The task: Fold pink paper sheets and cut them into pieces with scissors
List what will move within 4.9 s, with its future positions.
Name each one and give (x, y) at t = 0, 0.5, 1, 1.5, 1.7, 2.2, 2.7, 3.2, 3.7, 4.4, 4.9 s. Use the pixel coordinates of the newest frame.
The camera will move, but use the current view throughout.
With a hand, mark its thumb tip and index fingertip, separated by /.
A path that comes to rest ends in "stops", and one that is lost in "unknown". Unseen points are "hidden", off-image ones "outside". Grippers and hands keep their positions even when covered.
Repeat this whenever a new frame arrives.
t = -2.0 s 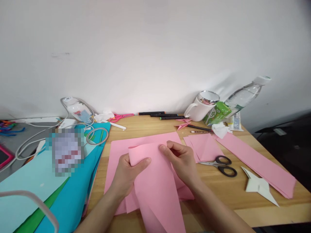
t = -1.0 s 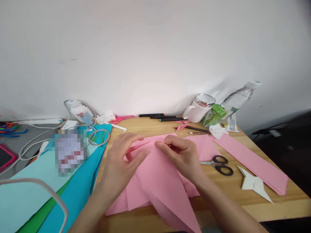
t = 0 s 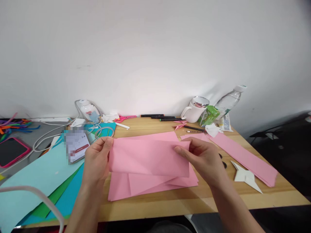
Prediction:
folded pink paper sheet: (150, 158) (149, 159) (148, 161) (148, 159) (149, 159) (150, 158) (151, 160) (155, 161) (166, 171) stops
left hand: (115, 137)/(113, 142) (112, 142)/(110, 146) (110, 144)/(108, 148) (109, 144)/(108, 147) (109, 144)/(108, 147) (110, 144)/(110, 147) (113, 142)/(112, 147) (116, 143)/(115, 147) (130, 157)/(129, 157) (133, 158)/(125, 156) (132, 157)/(125, 156)
right hand: (175, 148)/(178, 152) (176, 146)/(182, 156) (176, 147)/(181, 156) (176, 147)/(178, 150) (177, 146)/(177, 142) (178, 147)/(180, 145) (180, 147)/(182, 151) (184, 147)/(183, 147) (191, 152)/(189, 149) stops

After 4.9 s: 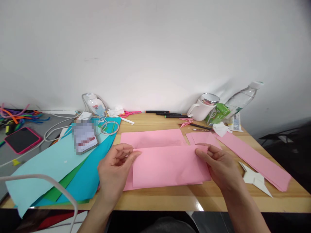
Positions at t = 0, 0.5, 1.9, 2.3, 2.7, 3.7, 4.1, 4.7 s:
folded pink paper sheet: (171, 166) (170, 166) (165, 165) (166, 165) (166, 169) (163, 161) (164, 163) (162, 161)
left hand: (138, 151)/(131, 149) (138, 150)/(130, 149) (131, 151)/(126, 151) (132, 151)/(128, 152) (138, 156)/(136, 159) (141, 158)/(144, 166) (150, 160)/(153, 160) (160, 172)/(154, 155)
right hand: (197, 150)/(193, 146) (196, 150)/(193, 146) (194, 148)/(192, 150) (195, 145)/(195, 152) (183, 148)/(185, 157) (182, 146)/(180, 145) (171, 150)/(170, 152) (164, 168)/(164, 154)

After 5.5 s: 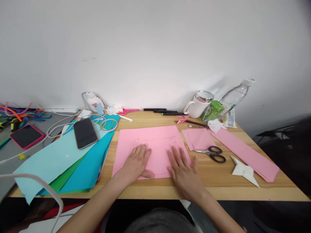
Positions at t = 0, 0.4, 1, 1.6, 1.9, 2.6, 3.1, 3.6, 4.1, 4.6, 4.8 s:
folded pink paper sheet: (159, 157) (160, 157) (157, 158) (156, 161) (156, 161) (157, 160) (158, 160) (157, 159) (156, 158) (155, 153) (153, 151)
left hand: (155, 181)/(149, 151) (157, 177)/(150, 150) (152, 178)/(149, 151) (126, 161)/(124, 139) (108, 137)/(92, 123) (156, 177)/(157, 155) (151, 179)/(153, 157) (152, 179)/(152, 163) (150, 177)/(153, 165) (148, 170)/(151, 164) (144, 167)/(149, 161)
right hand: (173, 166)/(169, 152) (189, 165)/(186, 150) (146, 181)/(147, 156) (147, 182)/(148, 157) unknown

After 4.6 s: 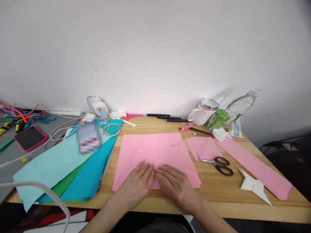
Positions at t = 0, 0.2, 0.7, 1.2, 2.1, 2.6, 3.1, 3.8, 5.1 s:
folded pink paper sheet: (159, 162) (158, 159) (157, 140) (164, 125) (160, 130) (161, 131) (161, 138) (161, 140) (156, 137)
left hand: (152, 179)/(155, 172) (147, 176)/(153, 170) (147, 152)/(153, 146) (132, 131)/(137, 126) (142, 132)/(145, 128) (144, 131)/(146, 128) (141, 127)/(145, 131) (140, 129)/(142, 134) (136, 124)/(135, 128)
right hand: (163, 181)/(155, 177) (169, 178)/(161, 173) (180, 150)/(176, 140) (186, 132)/(178, 126) (195, 125)/(183, 123) (183, 129)/(181, 128) (178, 133)/(177, 131) (183, 129)/(181, 129) (182, 132)/(180, 133)

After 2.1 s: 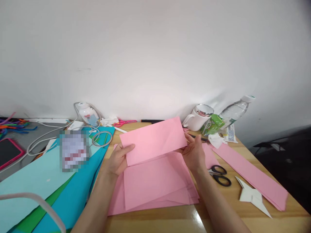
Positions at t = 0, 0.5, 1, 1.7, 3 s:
folded pink paper sheet: (155, 142) (156, 142) (156, 150) (156, 153) (151, 149)
left hand: (135, 145)/(138, 140) (137, 143)/(140, 139) (134, 140)/(138, 143) (133, 141)/(135, 146) (128, 136)/(127, 139)
right hand: (192, 136)/(179, 132) (180, 140)/(178, 138) (174, 144)/(173, 141) (180, 140)/(178, 140) (178, 144)/(177, 145)

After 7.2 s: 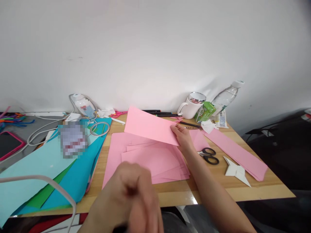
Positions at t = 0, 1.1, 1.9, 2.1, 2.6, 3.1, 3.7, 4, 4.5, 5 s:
folded pink paper sheet: (152, 127) (142, 124) (138, 130) (139, 132) (139, 129) (136, 127) (136, 128) (147, 137) (151, 151) (151, 153)
stack of small pink paper sheets: (152, 162) (152, 162) (152, 162) (152, 162) (148, 165) (145, 158) (146, 155) (149, 157) stops
left hand: (135, 166)/(141, 169) (117, 127)/(122, 127) (141, 137)/(141, 141) (142, 138)/(144, 141) (136, 137)/(137, 139) (134, 136)/(134, 139) (136, 137)/(136, 141) (149, 147)/(149, 150) (120, 150)/(118, 146) (136, 151)/(133, 146)
right hand: (170, 126)/(170, 127) (161, 132)/(162, 131) (170, 124)/(170, 126) (163, 144)/(161, 141) (152, 182)/(149, 170) (148, 175)/(148, 165) (146, 174)/(147, 165) (177, 148)/(178, 149) (173, 158)/(175, 149) (174, 161)/(175, 151)

